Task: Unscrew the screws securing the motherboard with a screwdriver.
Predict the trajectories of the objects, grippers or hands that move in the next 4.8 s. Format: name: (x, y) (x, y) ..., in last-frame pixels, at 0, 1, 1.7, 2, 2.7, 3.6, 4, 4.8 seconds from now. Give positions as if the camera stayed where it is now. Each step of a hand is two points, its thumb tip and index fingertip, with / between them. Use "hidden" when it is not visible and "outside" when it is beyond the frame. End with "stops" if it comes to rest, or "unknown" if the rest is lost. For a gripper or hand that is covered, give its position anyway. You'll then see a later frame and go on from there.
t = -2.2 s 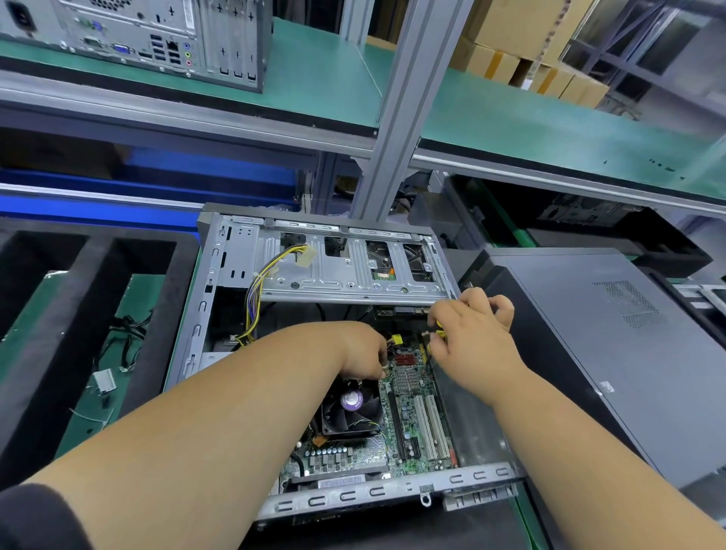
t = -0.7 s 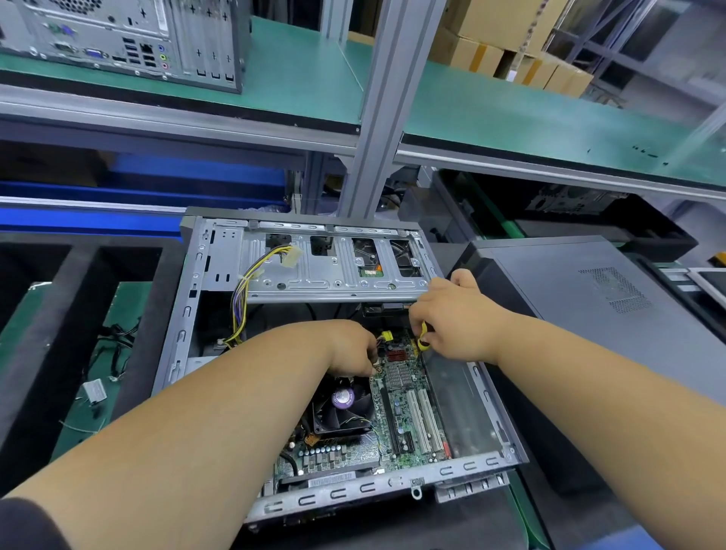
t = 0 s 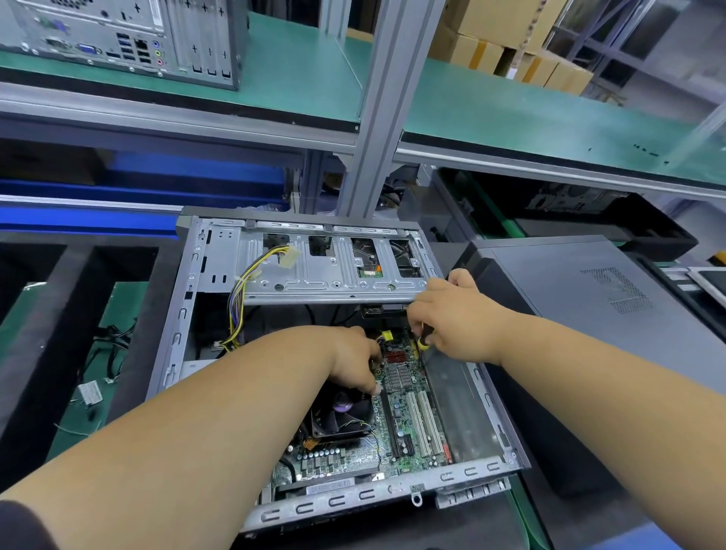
yellow and black screwdriver: (423, 341) (423, 344) (425, 343) (424, 343) (422, 340) (439, 324) (512, 316) (494, 309)
left hand: (381, 388)/(380, 354) (382, 379)/(378, 355) (382, 376)/(376, 356) (382, 376)/(376, 356) (381, 377)/(377, 358) (402, 379)/(391, 351) (407, 368)/(404, 366) (403, 361)/(408, 357)
right hand: (427, 334)/(416, 327) (447, 329)/(416, 331) (430, 337)/(422, 332) (415, 334)/(418, 326) (427, 331)/(417, 328) (463, 319)/(439, 321) (525, 317)/(525, 313) (507, 307)/(512, 307)

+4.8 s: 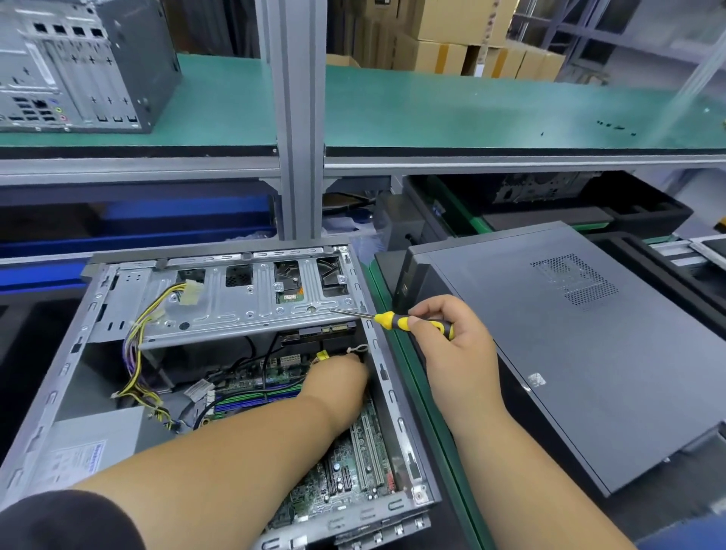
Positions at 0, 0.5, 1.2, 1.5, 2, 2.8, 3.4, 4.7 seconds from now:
yellow and black screwdriver: (396, 322) (399, 320) (368, 354) (356, 370) (352, 367) (353, 368) (354, 369) (347, 368)
right hand: (411, 318)/(413, 318) (417, 318)/(417, 318) (370, 343)/(375, 337) (361, 365)/(349, 356) (365, 352)/(350, 353) (342, 355)/(351, 346) (346, 356)/(351, 348) (359, 346)/(340, 352)

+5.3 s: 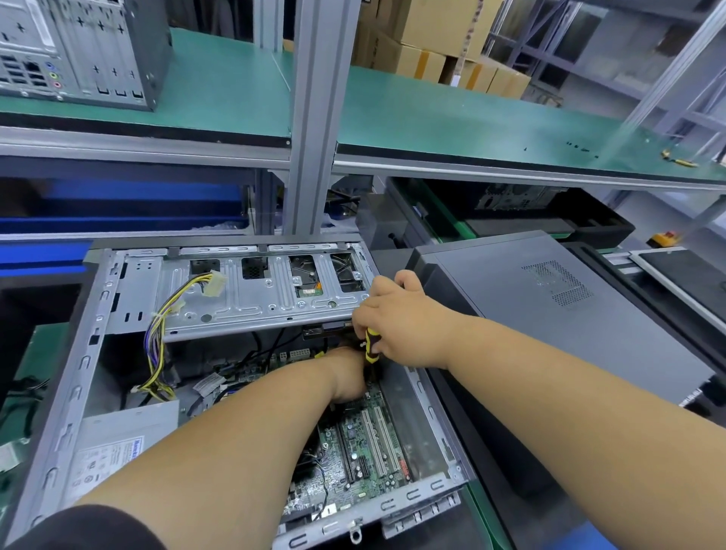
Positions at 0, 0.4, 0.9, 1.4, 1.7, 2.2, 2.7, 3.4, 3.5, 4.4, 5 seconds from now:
yellow and black screwdriver: (371, 350) (372, 357) (371, 359) (374, 357) (373, 360) (377, 354) (403, 330) (410, 331) (411, 331) (412, 330) (357, 344)
left hand: (356, 378)/(357, 371) (360, 378)/(356, 369) (353, 371)/(354, 372) (356, 370)/(356, 371) (355, 374)/(353, 377) (367, 372)/(363, 376) (359, 372)/(365, 374) (363, 379)/(365, 363) (364, 381)/(366, 364) (360, 382)/(361, 361) (271, 384)/(285, 371)
right hand: (369, 341)/(358, 332) (357, 342)/(365, 338) (389, 339)/(360, 343) (371, 341)/(361, 336) (361, 349)/(367, 333) (376, 340)/(368, 332) (403, 326)/(409, 323) (417, 323)/(425, 325) (418, 323)/(428, 324) (418, 324)/(426, 325) (355, 330)/(364, 332)

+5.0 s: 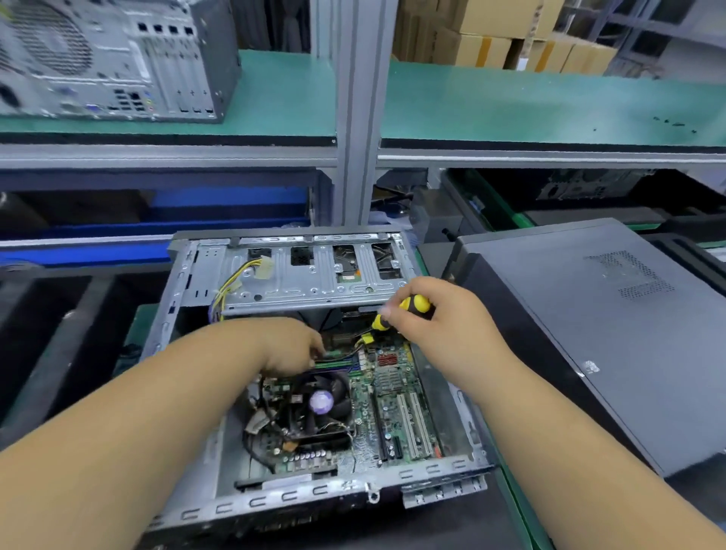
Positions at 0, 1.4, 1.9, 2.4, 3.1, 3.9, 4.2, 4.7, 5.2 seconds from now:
yellow and black screwdriver: (383, 322) (284, 338) (281, 341) (270, 345) (264, 340) (272, 344) (263, 339) stops
left hand: (311, 359)/(326, 350) (246, 375)/(250, 383) unknown
right hand: (382, 309)/(391, 312) (264, 346)/(279, 342) (263, 350)/(276, 343) (263, 355)/(262, 338) (251, 348)/(254, 336) (244, 348)/(266, 338) (256, 348)/(259, 330) (261, 343)/(257, 328) (259, 349)/(262, 334)

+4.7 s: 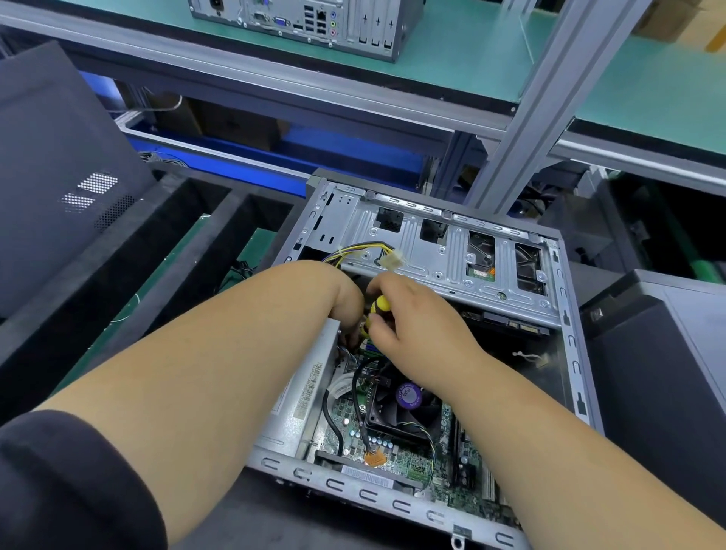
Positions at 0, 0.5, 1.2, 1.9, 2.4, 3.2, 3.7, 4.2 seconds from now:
right hand: (371, 313)/(371, 294) (367, 318)/(373, 303) (368, 316)/(369, 299) (362, 314)/(375, 300) (372, 321)/(372, 301) (368, 325)/(375, 306) (364, 315)/(378, 302) (379, 328)/(373, 304)

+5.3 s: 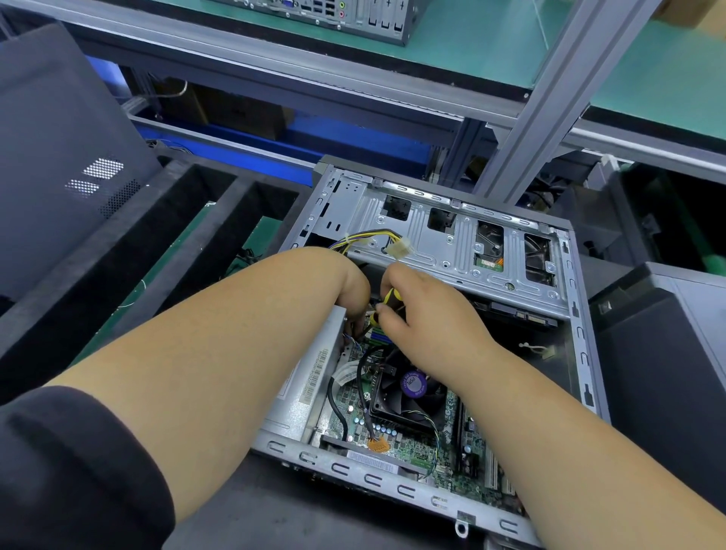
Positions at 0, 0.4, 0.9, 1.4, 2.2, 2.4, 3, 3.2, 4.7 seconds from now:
yellow and black screwdriver: (385, 305) (383, 307) (383, 307) (384, 308) (386, 309) (381, 309) (387, 303) (383, 309) (446, 278)
left hand: (356, 324)/(351, 325) (353, 322)/(345, 323) (353, 319)/(347, 324) (349, 313)/(344, 318) (349, 311)/(344, 317) (345, 319)/(340, 320) (348, 309)/(343, 317) (351, 332)/(347, 335) (399, 314)/(401, 332)
right hand: (375, 304)/(387, 293) (374, 307)/(383, 294) (375, 307)/(386, 294) (367, 303)/(384, 298) (369, 301)/(385, 291) (378, 313)/(381, 290) (368, 297)/(385, 279) (380, 307)/(381, 285) (474, 259)/(482, 258)

